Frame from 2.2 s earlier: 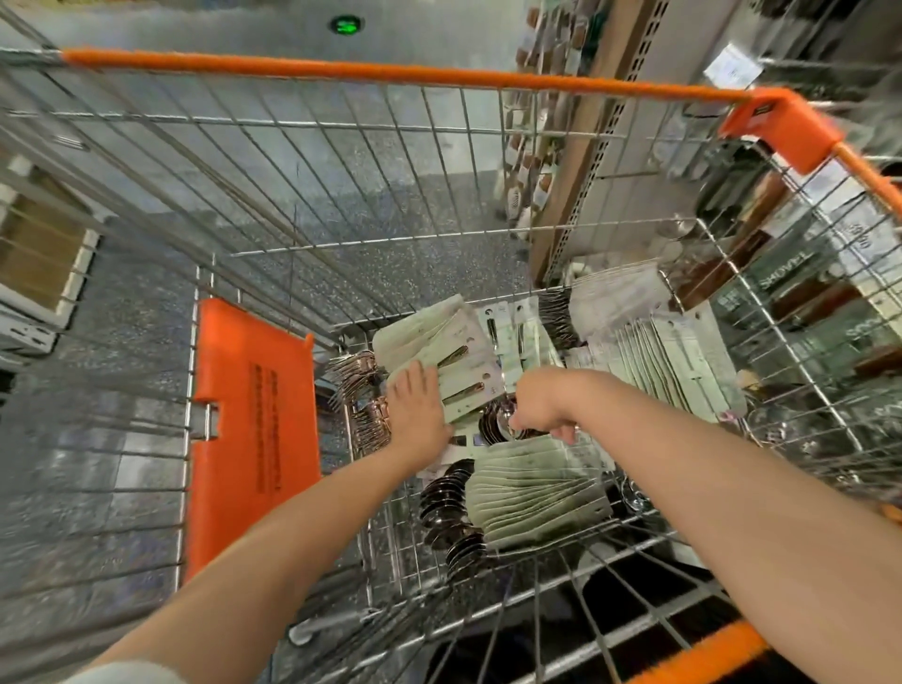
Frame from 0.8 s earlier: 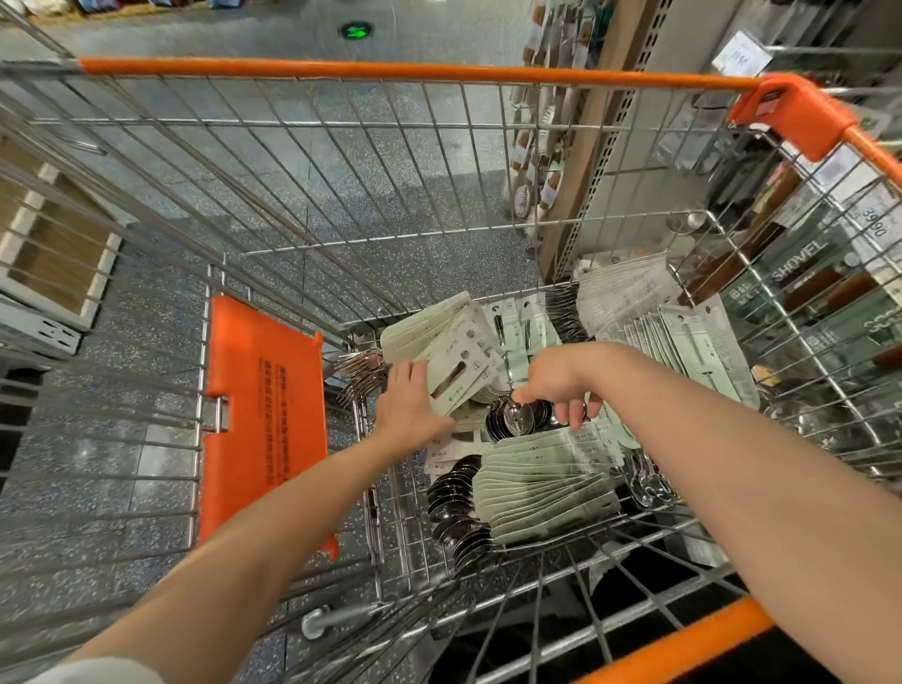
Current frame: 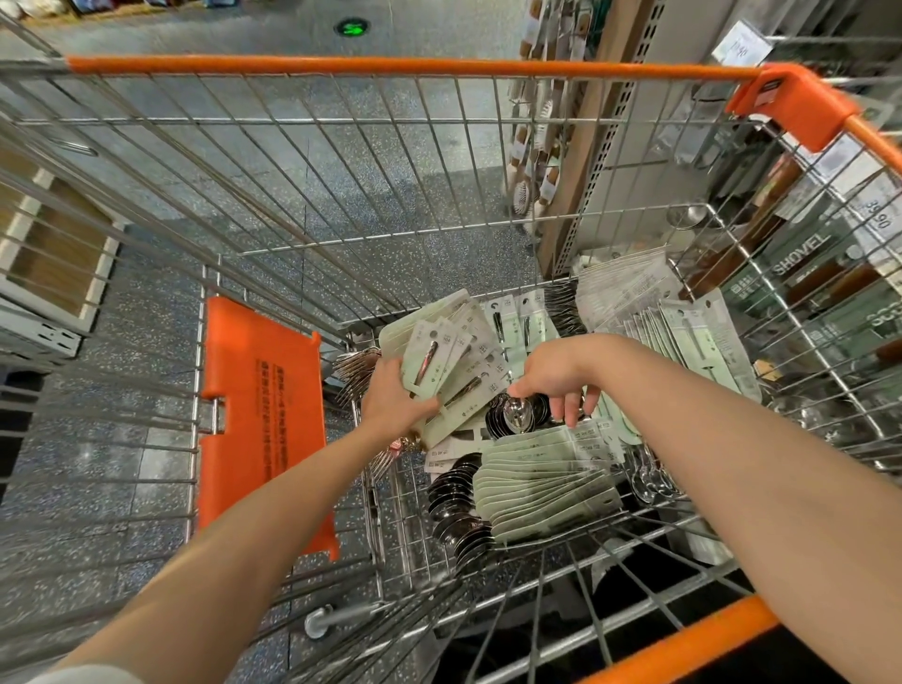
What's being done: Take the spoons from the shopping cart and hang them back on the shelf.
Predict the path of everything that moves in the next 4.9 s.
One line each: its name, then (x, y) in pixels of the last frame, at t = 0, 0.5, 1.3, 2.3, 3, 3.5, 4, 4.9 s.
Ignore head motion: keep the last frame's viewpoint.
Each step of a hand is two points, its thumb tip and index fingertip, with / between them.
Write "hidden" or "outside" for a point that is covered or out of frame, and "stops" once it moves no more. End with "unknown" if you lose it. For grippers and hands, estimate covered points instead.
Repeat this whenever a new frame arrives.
bunch of carded forks: (431, 362) (453, 388) (435, 371) (426, 220) outside hidden hidden hidden
left hand: (441, 401)/(409, 363) (459, 429)/(430, 377) (444, 419)/(401, 368) (447, 236)/(460, 255) unknown
right hand: (507, 387)/(526, 374) (506, 386)/(522, 370) (507, 382)/(524, 372) (508, 306)/(521, 327) outside unknown

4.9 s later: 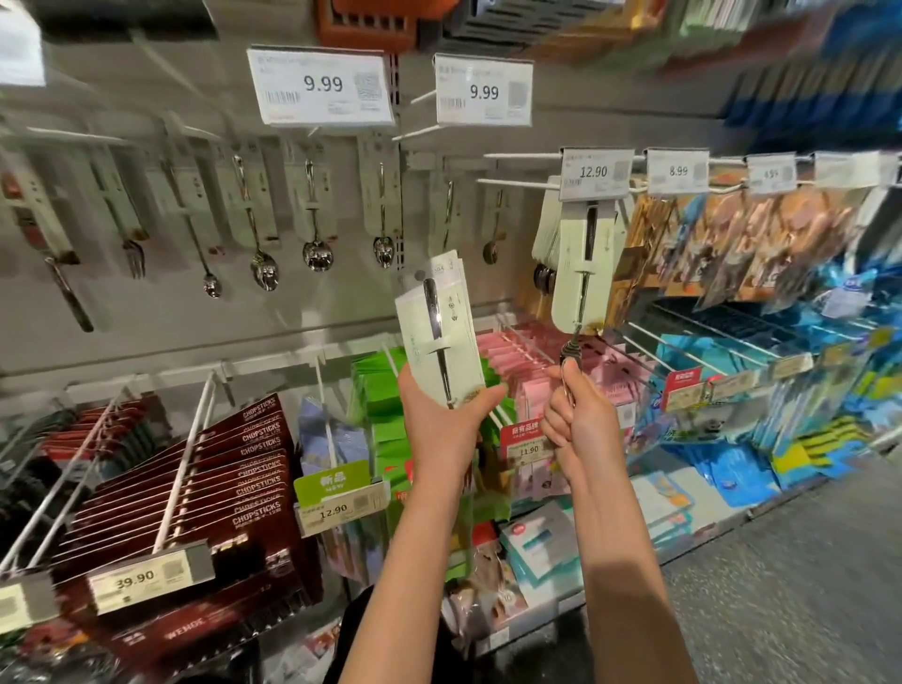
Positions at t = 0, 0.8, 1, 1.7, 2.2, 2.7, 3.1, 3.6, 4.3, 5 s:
bunch of carded forks: (438, 343) (439, 351) (439, 342) (437, 343) (418, 341) (406, 344) (413, 332) (426, 333) (421, 328) (433, 327)
fork on pale green card: (585, 268) (576, 271) (565, 264) (523, 250) (499, 241) stops
fork on pale green card: hidden hidden hidden hidden hidden (435, 332) (469, 294) (570, 274) (537, 260) (500, 244)
left hand: (504, 385)/(436, 352) (491, 388)/(434, 366) (491, 380)/(437, 357) (493, 377)/(439, 360) (470, 376)/(435, 367) (470, 359)/(422, 362) (487, 354)/(421, 355) (503, 350)/(432, 350) (496, 353)/(434, 350) (499, 361)/(443, 346)
right hand: (567, 360)/(545, 373) (558, 373)/(540, 385) (558, 360)/(543, 375) (526, 337)/(511, 348) (479, 403)/(466, 455) (474, 409)/(469, 431) (515, 384)/(503, 399) (569, 374)/(564, 395) (543, 350)/(525, 366) (488, 404)/(480, 424)

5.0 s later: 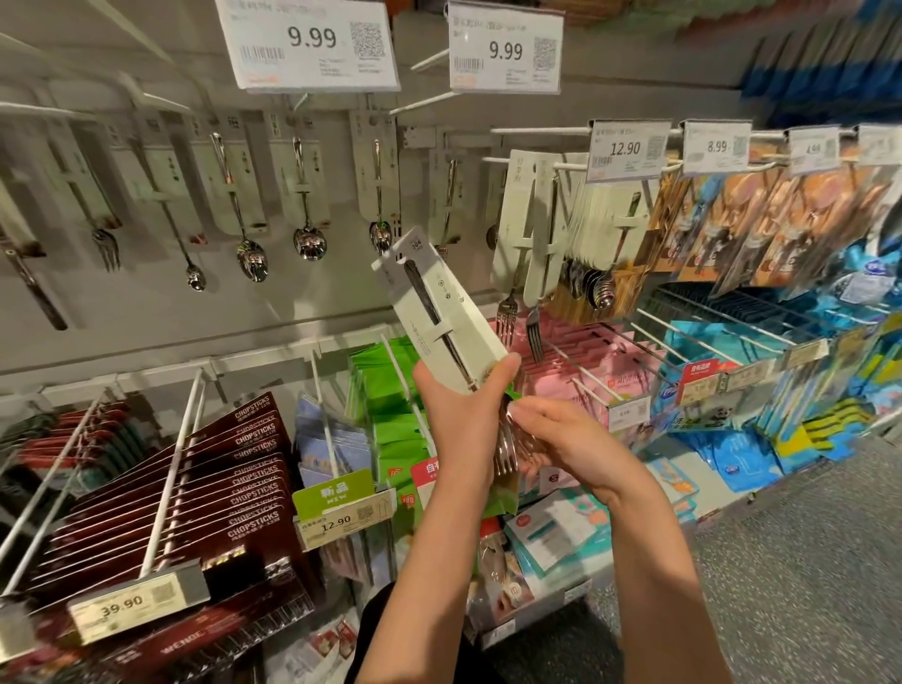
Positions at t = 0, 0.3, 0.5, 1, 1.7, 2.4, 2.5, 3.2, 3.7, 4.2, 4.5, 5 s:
bunch of carded forks: (441, 324) (425, 323) (418, 327) (409, 326) (414, 330) (417, 280) (420, 271) (429, 278) (427, 302) (526, 283) (606, 257) (592, 271)
fork on pale green card: hidden (538, 291) (583, 273) (587, 274) (579, 270) (553, 255) (556, 255) (570, 244) (546, 225) stops
left hand: (514, 362)/(452, 344) (502, 356)/(442, 341) (499, 358)/(435, 343) (493, 358)/(431, 344) (489, 363)/(425, 349) (485, 327)/(424, 305) (484, 321)/(426, 297) (496, 322)/(432, 292) (497, 337)/(432, 323) (476, 323)/(454, 301) (468, 341)/(459, 317) (462, 344)/(458, 325)
right hand: (503, 410)/(495, 431) (551, 382)/(535, 406) (576, 368)/(562, 391) (571, 365)/(554, 384) (559, 355)/(540, 365) (534, 358)/(515, 365) (536, 357)/(516, 361) (557, 340)/(536, 347) (497, 363)/(478, 385) (537, 365)/(528, 383) (588, 348)/(579, 363) (572, 352)/(561, 368)

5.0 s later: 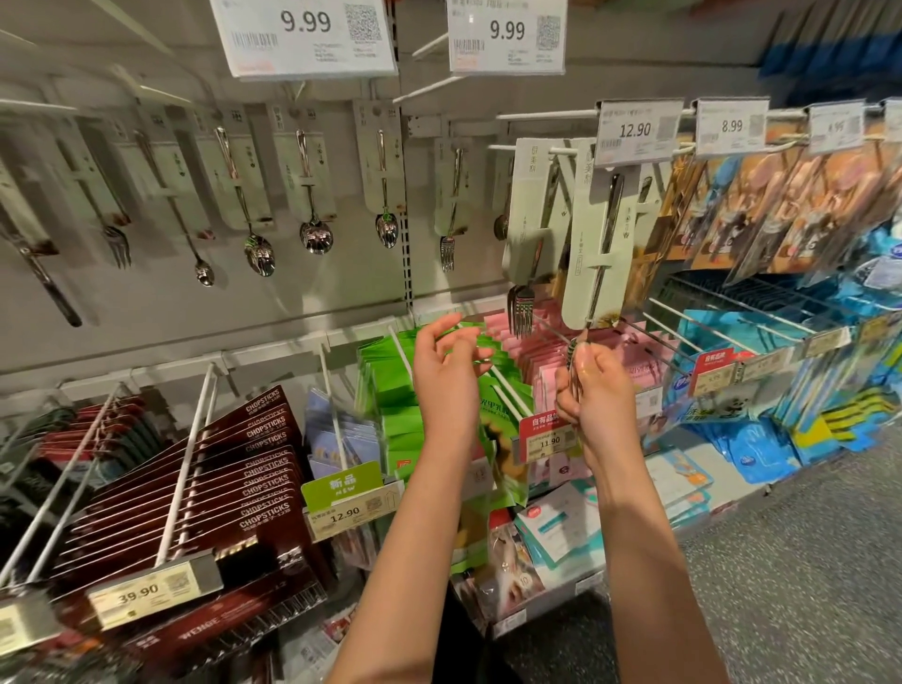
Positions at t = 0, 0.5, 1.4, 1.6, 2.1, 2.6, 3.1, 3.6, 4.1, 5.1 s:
bunch of carded forks: (599, 258) (597, 252) (531, 227) (521, 219) stops
left hand: (468, 336)/(463, 317) (445, 345)/(437, 323) (425, 356)/(416, 335) (395, 383)/(392, 366) (111, 600)/(125, 567) unknown
right hand: (580, 343)/(569, 359) (575, 333)/(561, 348) (524, 311)/(511, 330) (490, 372)/(485, 367) (169, 487)/(166, 501) unknown

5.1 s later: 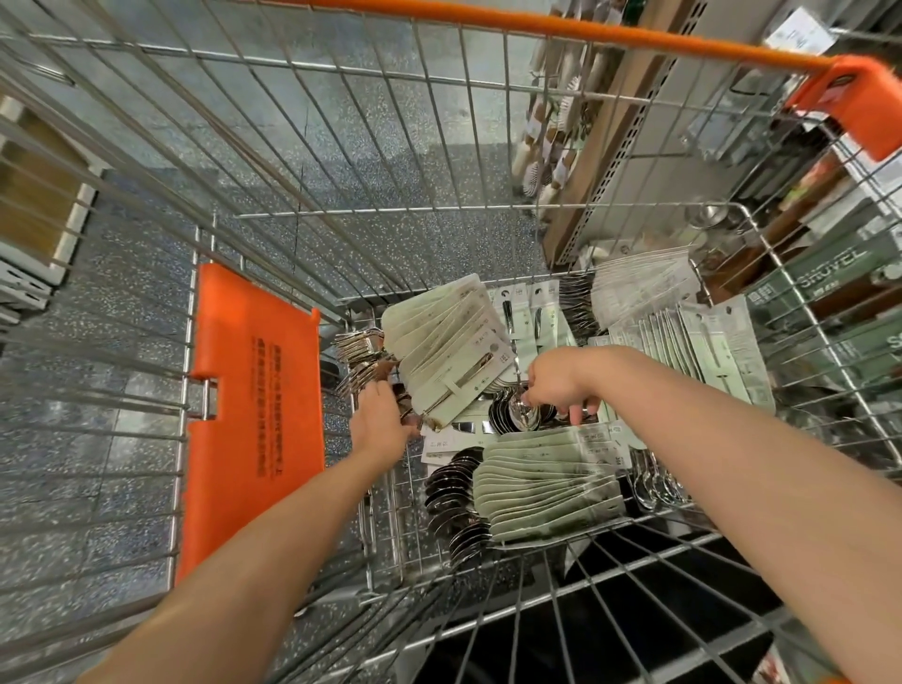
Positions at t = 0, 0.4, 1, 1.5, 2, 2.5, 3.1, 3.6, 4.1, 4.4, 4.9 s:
bunch of carded forks: (455, 378) (451, 380) (449, 375) (458, 393) (639, 270) outside hidden hidden hidden hidden hidden
left hand: (418, 424)/(391, 392) (420, 428)/(402, 412) (417, 431)/(410, 423) (431, 437)/(415, 451) (581, 379)/(571, 389) outside unknown
right hand: (525, 394)/(537, 385) (525, 395)/(539, 388) (519, 386)/(535, 382) (521, 342)/(534, 334) (623, 312)/(655, 378) outside unknown

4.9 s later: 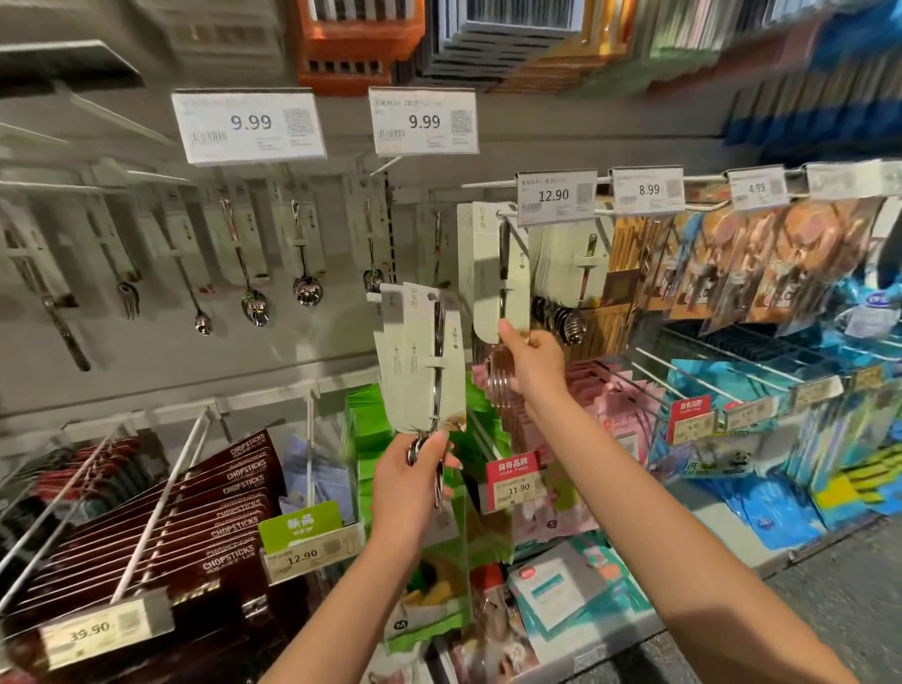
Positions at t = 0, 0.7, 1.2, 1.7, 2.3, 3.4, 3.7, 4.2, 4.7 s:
bunch of carded forks: (426, 362) (423, 362) (472, 357) (454, 337) (447, 366) (445, 357) (424, 360) stops
fork on pale green card: (502, 282) (476, 263) (476, 263) (476, 263) (476, 263) hidden hidden hidden hidden
fork on pale green card: hidden (460, 361) (524, 311) (527, 313) (527, 317) (444, 272) stops
fork on pale green card: hidden hidden hidden hidden hidden hidden (457, 360) (496, 345) (523, 310)
left hand: (443, 424)/(449, 446) (454, 414)/(470, 419) (456, 414)/(473, 447) (458, 394)/(481, 413) (450, 422)/(473, 438) (443, 411)/(460, 427) (446, 413)/(463, 428) (436, 416)/(458, 430) (428, 417)/(452, 432)
right hand: (500, 320)/(505, 344) (467, 380)/(459, 401) (553, 328)/(527, 324) (562, 330)/(541, 318) (572, 328)/(555, 314) (485, 353)/(470, 372) (455, 384)/(449, 380) (516, 352)/(500, 379) (533, 315)/(510, 320)

